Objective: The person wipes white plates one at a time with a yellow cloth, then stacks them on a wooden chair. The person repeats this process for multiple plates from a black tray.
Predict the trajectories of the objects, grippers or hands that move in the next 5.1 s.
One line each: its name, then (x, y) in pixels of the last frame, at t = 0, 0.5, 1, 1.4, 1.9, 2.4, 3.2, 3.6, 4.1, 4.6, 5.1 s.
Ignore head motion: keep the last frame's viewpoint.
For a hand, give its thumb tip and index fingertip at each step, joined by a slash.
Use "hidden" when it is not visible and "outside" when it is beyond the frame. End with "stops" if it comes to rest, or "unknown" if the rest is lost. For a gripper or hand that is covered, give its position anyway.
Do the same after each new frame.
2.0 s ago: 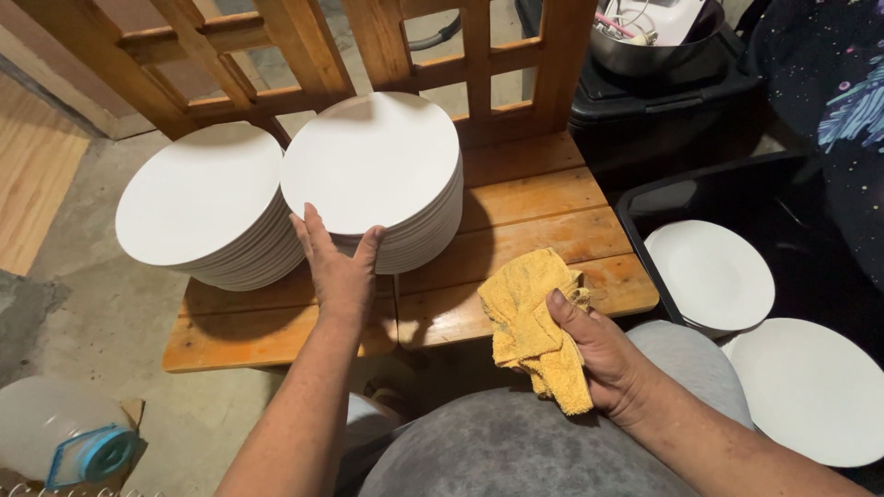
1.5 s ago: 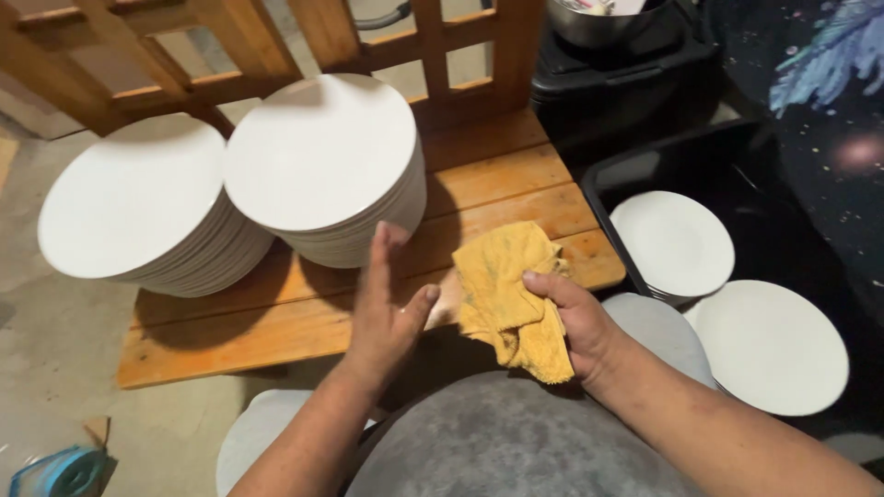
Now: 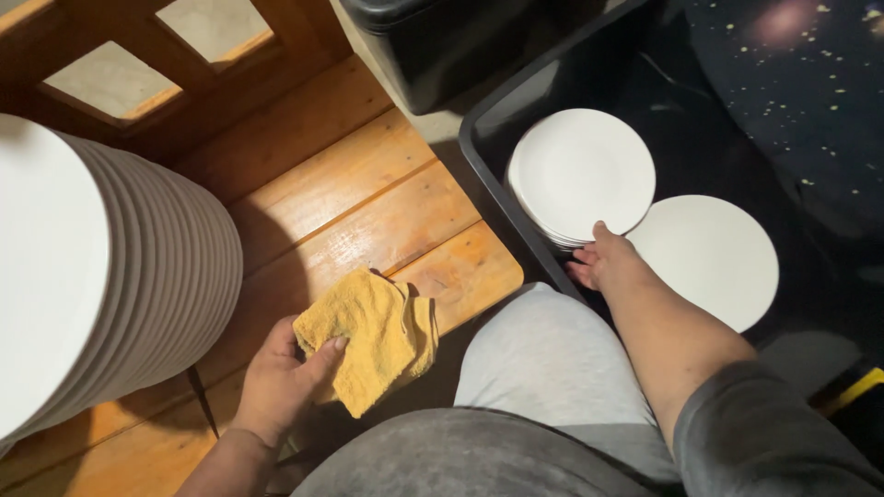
yellow cloth: (366, 335) (369, 334) (355, 327) (271, 439) (287, 421) (366, 368) (356, 298) (332, 222) (339, 297) (327, 328) (367, 335)
white plate: (586, 174) (593, 183) (506, 154) (381, 255) (365, 276) (312, 315) (360, 286) (354, 288) (334, 300) (326, 303) (315, 301)
left hand: (340, 343)/(330, 327) (343, 342)/(329, 325) (325, 331)/(322, 310) (238, 441)/(246, 401) (254, 420)/(260, 379) (315, 385)/(332, 330) (347, 373)/(282, 290) (348, 375)/(274, 290) (342, 386)/(263, 295) (336, 386)/(257, 294) (332, 389)/(259, 297)
right hand: (599, 221)/(584, 245) (612, 228)/(602, 228) (565, 218)/(550, 213) (460, 279)/(453, 280) (440, 304)/(439, 324) (422, 348)/(421, 276) (367, 318)/(342, 267) (313, 248)/(300, 194) (349, 337)/(324, 286) (328, 361)/(309, 311) (380, 384)/(352, 332)

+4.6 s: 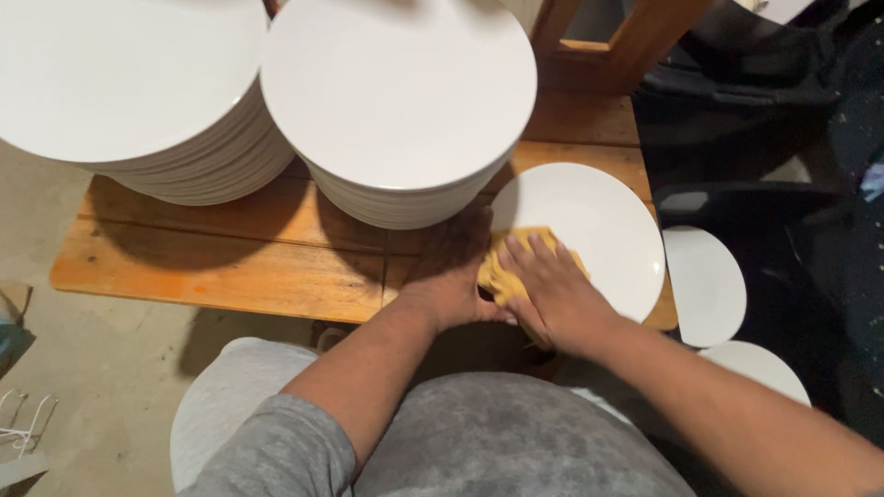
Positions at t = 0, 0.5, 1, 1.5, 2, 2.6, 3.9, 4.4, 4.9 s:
yellow cloth: (522, 271) (555, 296) (554, 186) (606, 253) (532, 258) (584, 312) (695, 287) (692, 283) (669, 282)
white plate: (575, 251) (571, 245) (577, 252) (571, 252) (581, 244) (586, 238) (673, 338) (668, 375) (675, 418)
left hand: (510, 321)/(483, 210) (511, 322)/(488, 213) (514, 323)/(487, 211) (514, 324)/(489, 215) (515, 320)/(496, 214) (515, 300)/(551, 253) (627, 350)/(621, 309) (616, 385)/(616, 334) (628, 425)/(636, 385)
right hand: (511, 297)/(508, 249) (544, 341)/(540, 286) (515, 217)/(539, 162) (593, 285)/(598, 230) (509, 303)/(519, 239) (586, 340)/(585, 299) (665, 309)/(735, 232) (657, 312)/(713, 231) (672, 344)/(695, 238)

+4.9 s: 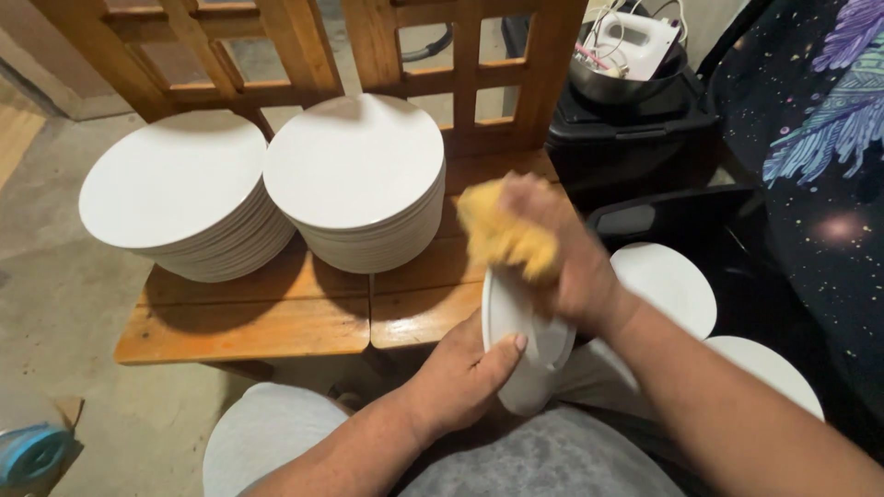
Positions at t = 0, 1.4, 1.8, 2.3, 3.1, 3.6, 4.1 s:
yellow cloth: (504, 232) (646, 314) (525, 271) (535, 304) stops
white plate: (528, 318) (524, 266) (333, 171) (151, 168) (172, 170) (178, 165) (197, 155)
left hand: (515, 342)/(527, 321) (401, 288)/(425, 269) (243, 251)/(265, 229) (124, 229)/(133, 219) (130, 224)/(141, 220) (152, 217)/(133, 215) (161, 231)/(100, 242)
right hand: (515, 270)/(515, 203) (628, 271)/(590, 270) (545, 247)/(511, 256) (543, 285)/(519, 299) (546, 288)/(518, 302) (544, 291)/(521, 303) (551, 289)/(523, 299)

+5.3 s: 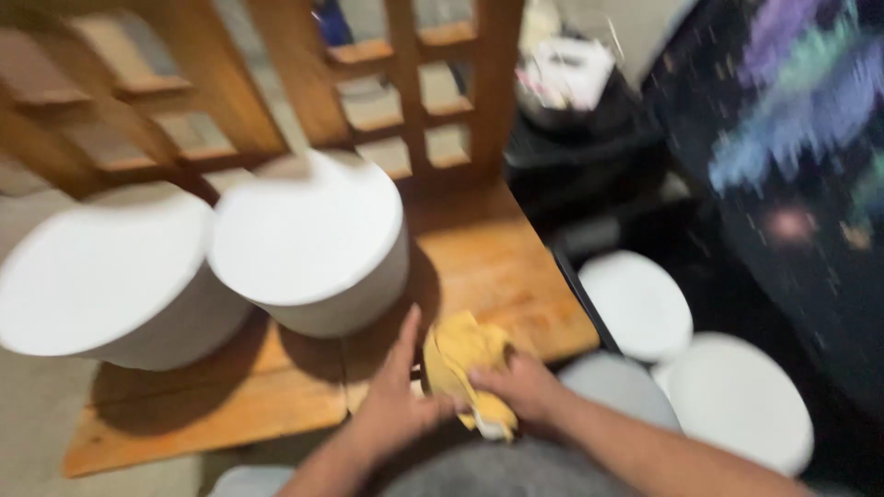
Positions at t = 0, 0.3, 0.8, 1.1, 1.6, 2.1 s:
yellow cloth: (470, 370) (490, 378) (468, 360) (469, 362) (458, 360) (464, 356)
white plate: (739, 405) (739, 405) (739, 405) (739, 405) (766, 400) (754, 399)
left hand: (454, 404)/(411, 311) (472, 377)/(483, 360) (448, 361)/(441, 350) (449, 362)/(440, 353) (442, 360)/(435, 350) (440, 360)/(434, 346)
right hand: (472, 375)/(459, 354) (507, 374)/(490, 353) (662, 344)/(657, 339) (716, 445)/(698, 453) (723, 464)/(707, 464) (749, 443)/(741, 424)

